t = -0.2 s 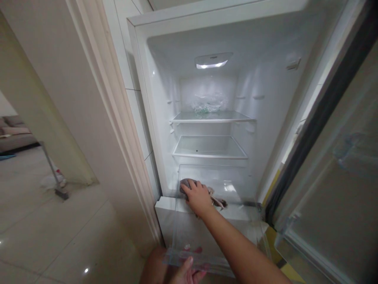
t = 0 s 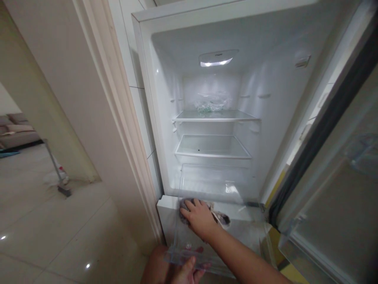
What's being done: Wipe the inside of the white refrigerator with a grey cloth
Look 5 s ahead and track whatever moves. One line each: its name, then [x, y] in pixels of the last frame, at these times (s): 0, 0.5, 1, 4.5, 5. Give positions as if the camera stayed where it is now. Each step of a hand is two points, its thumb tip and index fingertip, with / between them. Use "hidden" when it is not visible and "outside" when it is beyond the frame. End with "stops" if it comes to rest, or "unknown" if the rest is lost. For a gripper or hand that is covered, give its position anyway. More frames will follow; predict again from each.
clear plastic fridge drawer: [216, 221] [217, 219] [214, 222] hidden [215, 232]
grey patterned cloth: [201, 213] [218, 185] [210, 222] [200, 215] [236, 199]
right hand: [187, 220]/[182, 214] [205, 183]/[201, 173] [197, 228]/[193, 224] [188, 214]/[183, 209] [229, 197]/[223, 185]

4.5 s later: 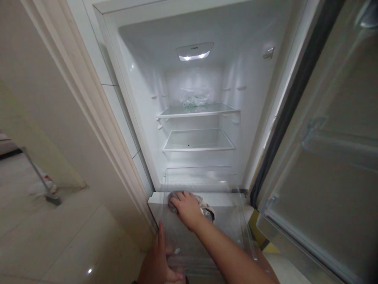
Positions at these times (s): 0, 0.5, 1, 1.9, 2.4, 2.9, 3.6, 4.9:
grey patterned cloth: [189, 206] [222, 188] [212, 226] [202, 196] [199, 229] [211, 239] [220, 235] [198, 253]
right hand: [177, 206]/[172, 202] [215, 186]/[209, 176] [210, 224]/[200, 217] [191, 194]/[187, 183] [185, 237]/[178, 230] [202, 250]/[189, 230] [215, 236]/[204, 227] [196, 235]/[196, 213]

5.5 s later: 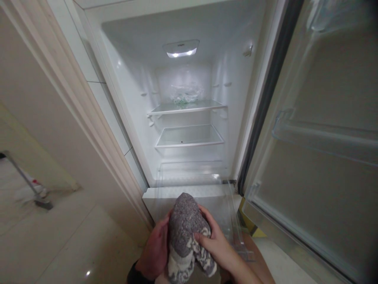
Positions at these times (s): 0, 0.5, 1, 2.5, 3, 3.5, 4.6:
clear plastic fridge drawer: [194, 209] [194, 209] [197, 211] hidden hidden hidden [223, 249]
grey patterned cloth: [188, 235] [185, 236] hidden [139, 207] [137, 206] [128, 220] [167, 217]
right hand: [193, 234]/[195, 207] [196, 229]/[194, 213] [216, 254]/[203, 248] unknown

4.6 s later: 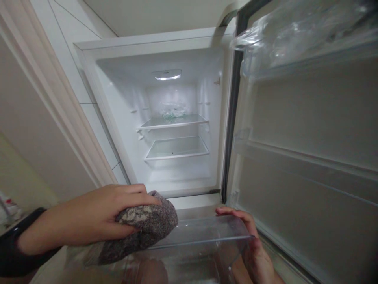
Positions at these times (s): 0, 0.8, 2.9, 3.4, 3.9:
clear plastic fridge drawer: [189, 252] [183, 244] [179, 239] [178, 238] [172, 244]
grey patterned cloth: [141, 226] [210, 213] [144, 203] [166, 224] [184, 242]
left hand: [135, 224]/[165, 209] [219, 216]/[233, 203] [144, 193]/[156, 171] unknown
right hand: [259, 240]/[232, 216] [245, 226]/[242, 202] [228, 203]/[220, 190] [222, 200]/[220, 188] [221, 202]/[222, 188]

